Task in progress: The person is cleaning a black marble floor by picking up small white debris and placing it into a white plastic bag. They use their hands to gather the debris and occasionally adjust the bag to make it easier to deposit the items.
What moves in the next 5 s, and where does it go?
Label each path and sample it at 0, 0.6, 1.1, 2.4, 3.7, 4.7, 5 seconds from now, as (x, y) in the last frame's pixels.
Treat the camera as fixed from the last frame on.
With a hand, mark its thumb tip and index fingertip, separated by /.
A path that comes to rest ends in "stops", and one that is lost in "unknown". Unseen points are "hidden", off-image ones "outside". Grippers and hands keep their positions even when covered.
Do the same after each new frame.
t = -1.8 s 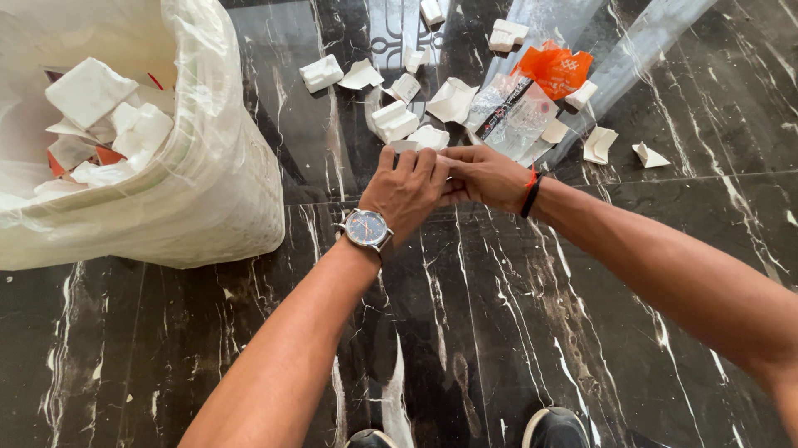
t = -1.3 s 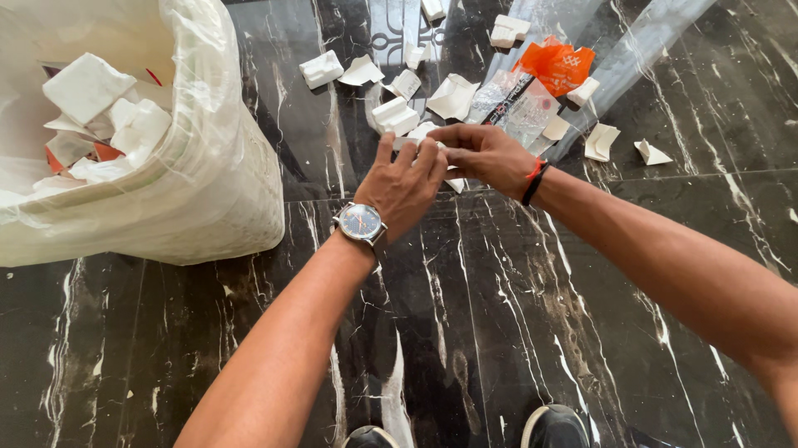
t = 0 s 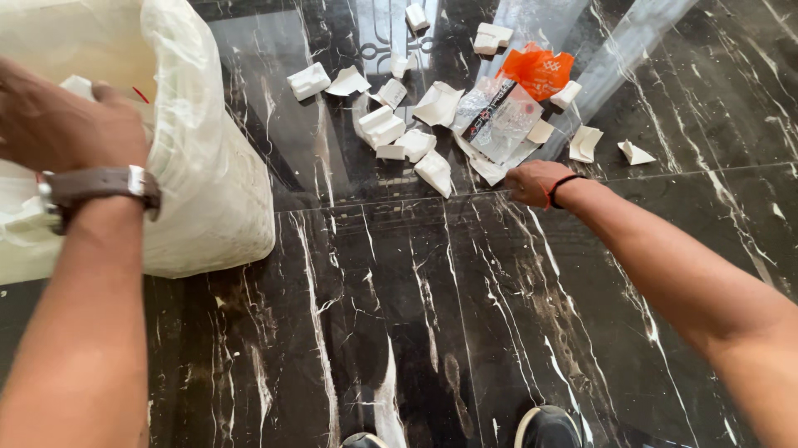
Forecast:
white printed wrapper with red logo: (484, 165) (487, 164) (509, 170) (426, 156) (421, 183) (350, 90) (24, 22)
right hand: (513, 196)/(509, 184) (491, 218)/(482, 182) (478, 203)/(486, 189) (425, 187)/(424, 151) (436, 176)/(421, 160) (429, 203)/(417, 166) (478, 207)/(475, 194)

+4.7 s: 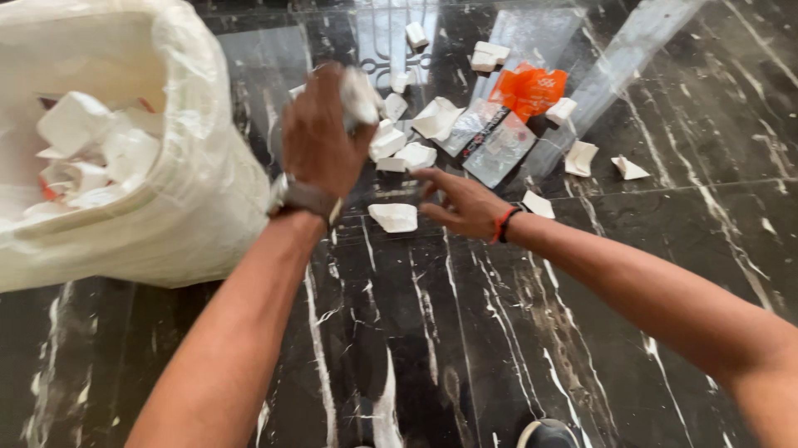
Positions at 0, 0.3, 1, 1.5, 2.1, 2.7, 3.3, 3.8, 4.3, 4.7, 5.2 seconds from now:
white printed wrapper with red logo: (358, 97) (38, 15) (89, 108) stops
white molded packaging piece: (394, 217) (394, 217) (394, 217) (381, 205) (402, 230) (408, 187) outside (108, 39) (61, 80) stops
left hand: (367, 111)/(335, 75) (102, 19)/outside (358, 219)/(361, 210) (355, 238)/(356, 231) (364, 239)/(367, 225) (409, 211)/(407, 157) outside (137, 74)/(20, 22) (354, 239)/(353, 230) (358, 258)/(353, 248) (363, 254)/(357, 242)
right hand: (426, 210)/(416, 174) (473, 218)/(469, 206) (466, 237)/(462, 226) (419, 247)/(401, 207) (416, 247)/(414, 225) (426, 162)/(407, 181) (466, 171)/(469, 185) (462, 220)/(471, 208) (477, 230)/(485, 216) (518, 230)/(520, 203) (518, 241)/(529, 213)

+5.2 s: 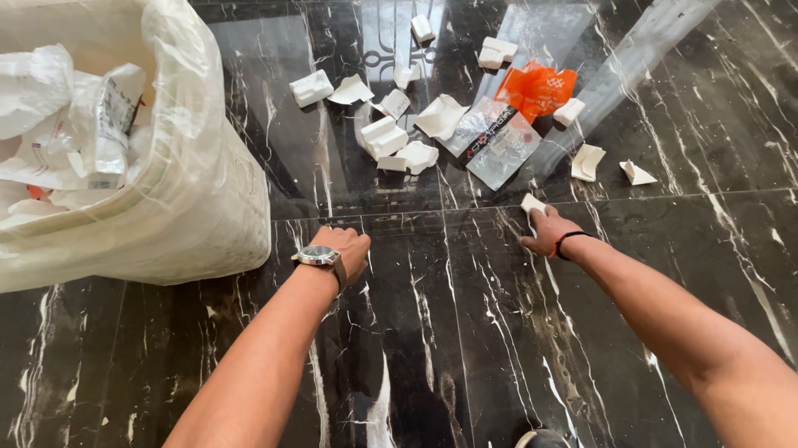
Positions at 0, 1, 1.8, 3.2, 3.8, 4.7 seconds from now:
small flat white scrap: (532, 204) (469, 272) (421, 215) hidden hidden hidden
left hand: (362, 262)/(356, 250) (378, 266)/(369, 254) (412, 210)/(412, 189) (60, 105)/(1, 82) (354, 259)/(353, 249) (369, 256)/(363, 244)
right hand: (522, 243)/(533, 214) (476, 273)/(475, 249) (424, 203)/(418, 206) (486, 204)/(481, 181) (495, 223)/(488, 205) (488, 205)/(496, 185)

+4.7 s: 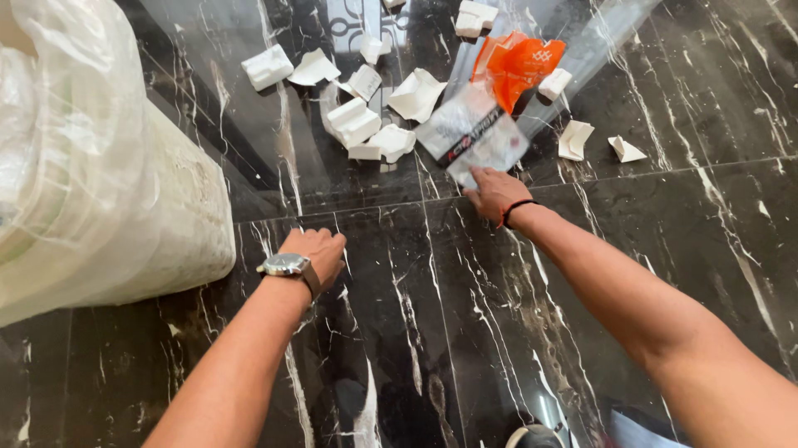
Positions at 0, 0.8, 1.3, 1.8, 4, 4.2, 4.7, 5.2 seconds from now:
clear plastic pouch with black stripe: (471, 134) (452, 239) (405, 251) (369, 208) hidden outside outside outside
left hand: (340, 264)/(333, 251) (346, 268)/(337, 249) (401, 221)/(382, 188) (344, 189)/(338, 169) unknown
right hand: (466, 196)/(472, 173) (457, 228)/(437, 207) (397, 215)/(393, 221) (394, 206)/(366, 171) (507, 215)/(515, 203) (513, 211)/(518, 198) (479, 204)/(478, 171) (490, 214)/(490, 192)

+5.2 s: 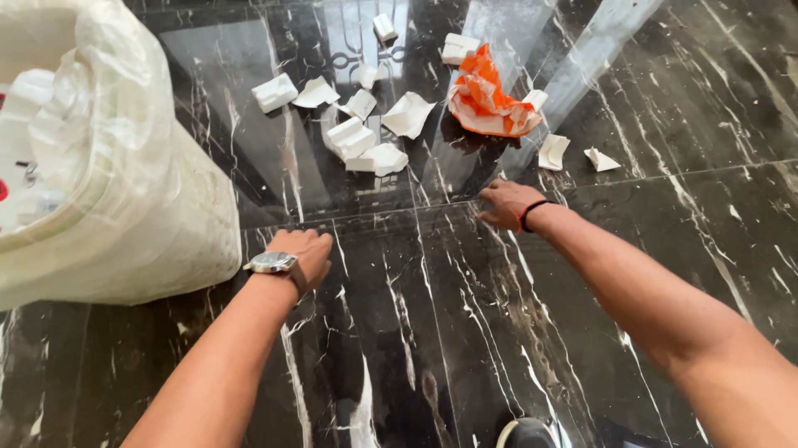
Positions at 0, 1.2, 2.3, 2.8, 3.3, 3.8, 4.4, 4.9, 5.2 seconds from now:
folded white paper strip: (360, 164) (353, 157) (356, 179) (378, 182) (377, 175) (206, 155) outside stops
left hand: (326, 264)/(319, 250) (309, 249)/(300, 238) (367, 200)/(356, 162) (368, 188)/(374, 162) (354, 185)/(360, 149) (20, 2)/outside (171, 80)/(111, 31) (305, 235)/(291, 222) (319, 226)/(306, 217)
right hand: (482, 218)/(482, 198) (370, 201)/(371, 172) (388, 194)/(381, 179) (383, 178)/(384, 173) (387, 162)/(387, 178) (436, 132)/(435, 152) (459, 197)/(471, 191) (510, 199)/(517, 189) (537, 196)/(548, 170)

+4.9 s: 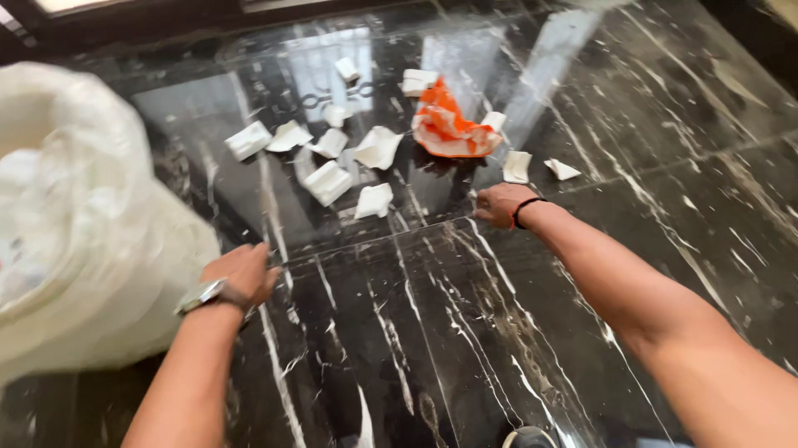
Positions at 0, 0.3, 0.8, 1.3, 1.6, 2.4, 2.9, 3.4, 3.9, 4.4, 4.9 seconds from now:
triangular white scrap: (561, 169) (561, 169) (557, 160) (483, 142) (355, 215) (347, 202) outside outside hidden hidden hidden
curved white scrap: (516, 167) (516, 167) (516, 167) (516, 167) (516, 167) (516, 167) (516, 167) (516, 167) (516, 167) (512, 164) (487, 209)
left hand: (276, 273)/(261, 262) (290, 263)/(277, 255) (325, 236)/(316, 227) (346, 229)/(338, 209) (343, 226)/(341, 179) (342, 207)/(332, 191) outside (173, 171)/(160, 149) (280, 268)/(266, 259) (320, 247)/(311, 242) (323, 248)/(315, 242)
right hand: (475, 217)/(482, 207) (503, 211)/(510, 186) (537, 194)/(551, 169) (480, 147)/(487, 145) (361, 186)/(363, 192) (351, 200)/(353, 197) (430, 204)/(437, 195) (440, 226)/(448, 215) (494, 219)/(500, 206) (489, 195)/(505, 163) (482, 202)/(482, 189)

